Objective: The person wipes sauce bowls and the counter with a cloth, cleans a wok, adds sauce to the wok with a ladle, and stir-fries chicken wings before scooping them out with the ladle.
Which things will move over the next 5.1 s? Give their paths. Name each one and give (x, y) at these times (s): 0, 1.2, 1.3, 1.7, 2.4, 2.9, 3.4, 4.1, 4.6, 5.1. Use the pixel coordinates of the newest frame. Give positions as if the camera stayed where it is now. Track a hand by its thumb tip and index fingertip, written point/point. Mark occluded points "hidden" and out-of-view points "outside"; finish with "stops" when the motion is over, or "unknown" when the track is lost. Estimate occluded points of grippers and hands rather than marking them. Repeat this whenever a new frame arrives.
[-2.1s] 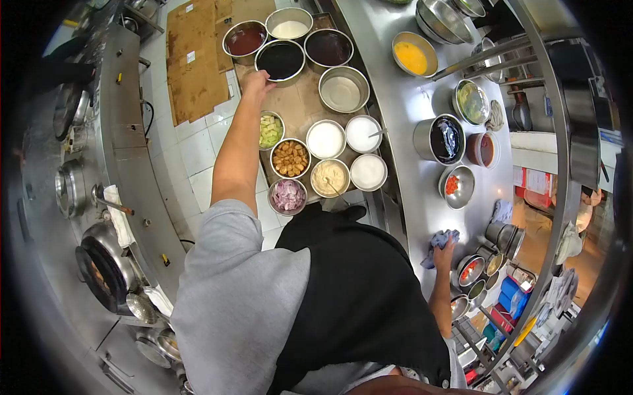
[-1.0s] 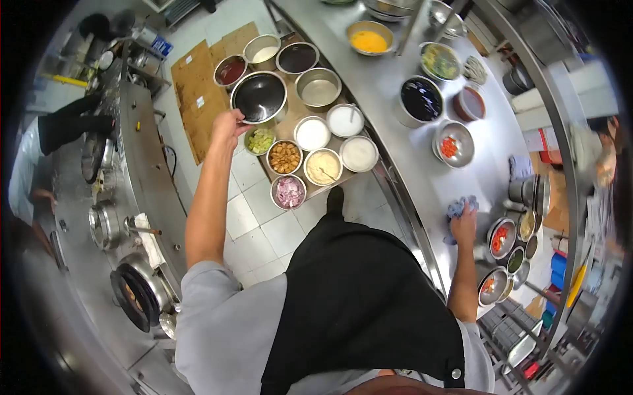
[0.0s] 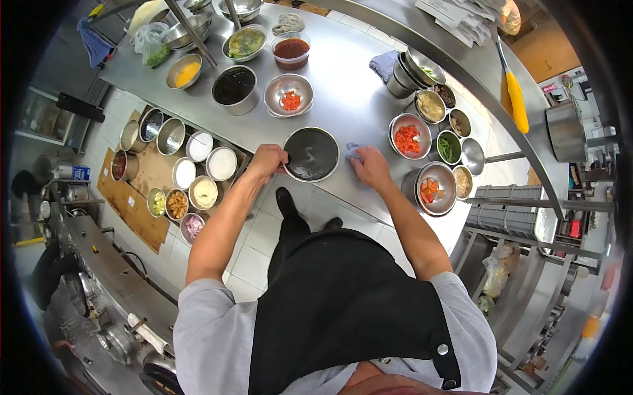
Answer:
steel pot of thin black sauce: (311, 155) (327, 159) (328, 159) (333, 161) (336, 164) stops
blue wiping cloth: (354, 153) (358, 143) (365, 155) (366, 189) (378, 172) (363, 195) (319, 208) (356, 256) (399, 300) (388, 270)
left hand: (286, 152)/(284, 155) (308, 139)/(300, 143) (307, 141)/(300, 146) (309, 154)/(307, 162) (312, 160)/(311, 173) (317, 157)/(313, 163) (319, 167)/(315, 174) (346, 251)/(344, 247) (411, 292)/(418, 287) (388, 255)/(389, 247)
right hand: (355, 158)/(357, 152) (338, 134)/(344, 132) (347, 138)/(354, 140) (358, 166)/(365, 171) (362, 153)/(369, 153) (366, 168)/(371, 177) (339, 185)/(334, 189) (377, 249)/(370, 247) (404, 295)/(411, 277) (394, 277)/(394, 278)

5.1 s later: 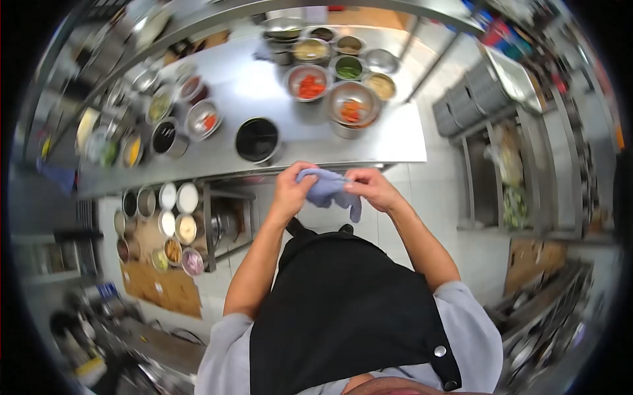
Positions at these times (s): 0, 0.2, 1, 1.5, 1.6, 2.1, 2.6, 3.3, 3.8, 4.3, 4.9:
blue wiping cloth: (330, 190) (296, 169) (272, 116) (278, 117) (283, 119) (284, 120) (283, 118) (284, 121) (284, 129) (295, 119) (248, 111)
left hand: (318, 175)/(316, 169) (261, 158)/(258, 154) (243, 121)/(248, 118) (237, 130)/(239, 127) (234, 132)/(235, 130) (240, 143)/(239, 146) (250, 118)/(251, 118) (239, 149)/(241, 154) (245, 152)/(248, 155) (225, 127)/(225, 128) (239, 121)/(235, 121)
right hand: (340, 193)/(346, 196) (316, 137)/(309, 139) (257, 113)/(256, 118) (282, 135)/(277, 138) (281, 138)/(277, 139) (284, 132)/(281, 132) (284, 124)/(280, 125) (278, 138)/(275, 136) (278, 139)/(275, 135) (287, 127)/(285, 118) (246, 112)/(245, 115)

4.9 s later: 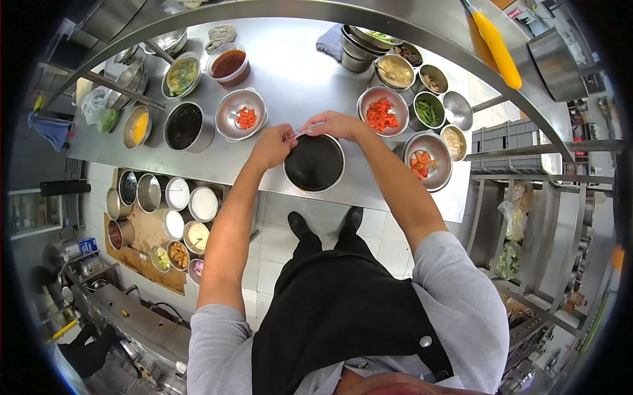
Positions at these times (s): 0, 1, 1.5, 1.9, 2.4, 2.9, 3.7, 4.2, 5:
steel pot of thin black sauce: (314, 161) (331, 162) (329, 163) (327, 169) (324, 171) (326, 161) (316, 160) (247, 170) (216, 159)
blue wiping cloth: (309, 130) (347, 135) (358, 160) (332, 199) (350, 224) (347, 128) (350, 191) (282, 197) (231, 196)
left hand: (296, 141)/(290, 139) (298, 164)/(295, 170) (301, 161)/(300, 168) (304, 167)/(303, 174) (348, 220)/(353, 219) (296, 159)/(291, 160) (293, 171)/(290, 174) (226, 183)/(223, 186) (174, 140)/(177, 144)
right hand: (307, 132)/(302, 131) (343, 140)/(334, 127) (355, 146)/(348, 138) (335, 195)/(343, 180) (358, 219)/(352, 209) (350, 126)/(344, 119) (346, 182)/(345, 168) (274, 188)/(274, 176) (228, 171)/(233, 166)

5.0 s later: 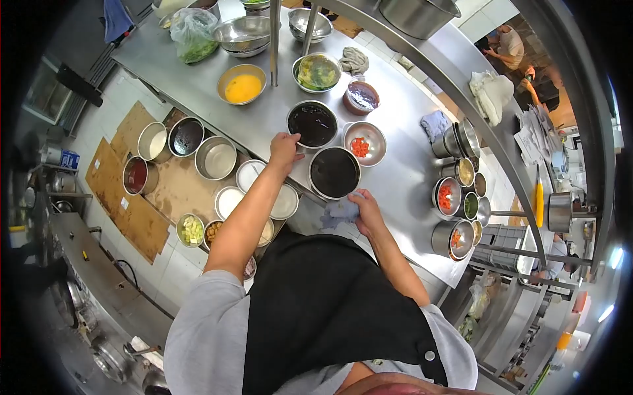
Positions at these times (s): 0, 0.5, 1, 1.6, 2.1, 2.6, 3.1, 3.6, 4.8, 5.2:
steel pot of thin black sauce: (334, 173) (330, 162) (320, 137) stops
steel pot of glossy black sauce: (312, 124) (299, 118) (280, 106) stops
steel pot of dark red-brown sauce: (186, 136) (186, 136) (186, 136) (186, 136) (186, 136) (186, 136) (186, 136) (186, 139) (306, 215) (388, 210)
blue wiping cloth: (339, 212) (338, 200) (329, 176) (300, 175) (294, 150) (397, 210) (389, 181) (391, 180) (409, 206) (416, 219)
left hand: (299, 130)/(296, 135) (281, 124)/(280, 125) (263, 109)/(262, 110) (293, 166)/(287, 157) (298, 150)/(298, 137) (404, 228)/(406, 202) (182, 179)/(183, 182) (178, 149)/(177, 151) (277, 224)/(276, 226) (366, 205)/(366, 208)
right hand: (350, 192)/(351, 189) (348, 179)/(349, 176) (337, 152)/(339, 151) (316, 178)/(314, 159) (381, 211)/(374, 202) (414, 198)/(401, 194) (375, 189)/(389, 174) (375, 187)/(388, 171) (409, 219)/(415, 207) (430, 218)/(427, 209)

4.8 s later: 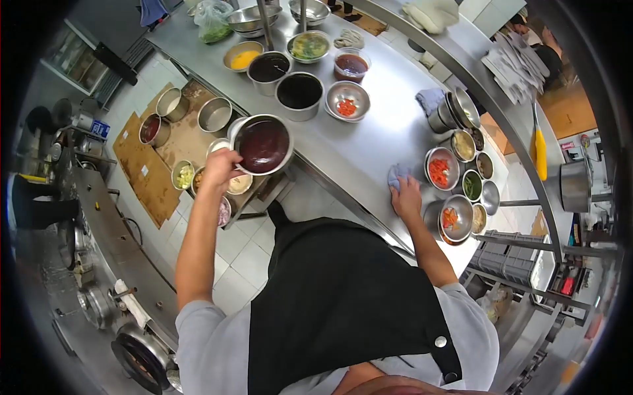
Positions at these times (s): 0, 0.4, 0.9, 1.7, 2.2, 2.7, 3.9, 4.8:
steel pot of dark red-brown sauce: (262, 145) (360, 162) (367, 161) (367, 160) (366, 159) (367, 160) (366, 159) (371, 165)
blue wiping cloth: (398, 177) (399, 183) (400, 186) (400, 186) (400, 186) (400, 186) (400, 186) (397, 159)
left hand: (237, 153)/(236, 154) (336, 156)/(335, 158) (353, 146)/(349, 147) (351, 143)/(348, 145) (341, 150)/(341, 152) (341, 155)/(342, 157) (348, 143)/(347, 140) (363, 140)/(361, 137)
right hand: (393, 186)/(401, 174) (410, 178)/(407, 167) (392, 157)/(386, 152) (396, 155)/(396, 154) (400, 157)/(395, 153) (401, 168)/(388, 163) (406, 172)/(405, 159) (388, 154)/(392, 154)

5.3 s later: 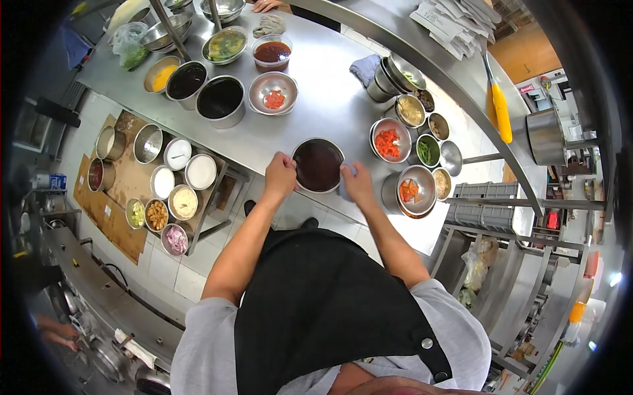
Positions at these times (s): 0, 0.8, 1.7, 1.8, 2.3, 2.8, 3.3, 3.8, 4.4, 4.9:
steel pot of dark red-brown sauce: (318, 165) (327, 163) (327, 161) (327, 161) (328, 162) (336, 163) (331, 159) stops
blue wiping cloth: (347, 181) (357, 172) (366, 166) (366, 136) (340, 135) (363, 178) (348, 184) (333, 190) (357, 208) (405, 221)
left hand: (298, 159)/(293, 162) (311, 143)/(304, 148) (306, 148)/(301, 146) (309, 142)/(305, 138) (311, 142)/(305, 143) (317, 170)/(312, 177) (316, 142)/(307, 145) (315, 153)/(312, 156) (333, 195)/(329, 195) (391, 195)/(387, 185)
right hand: (343, 164)/(349, 165) (351, 153)/(357, 158) (376, 155)/(374, 163) (369, 127)/(370, 133) (334, 135)/(330, 138) (350, 177)/(361, 168) (335, 134)/(334, 128) (334, 181)/(334, 177) (379, 200)/(375, 193) (414, 186)/(410, 187)

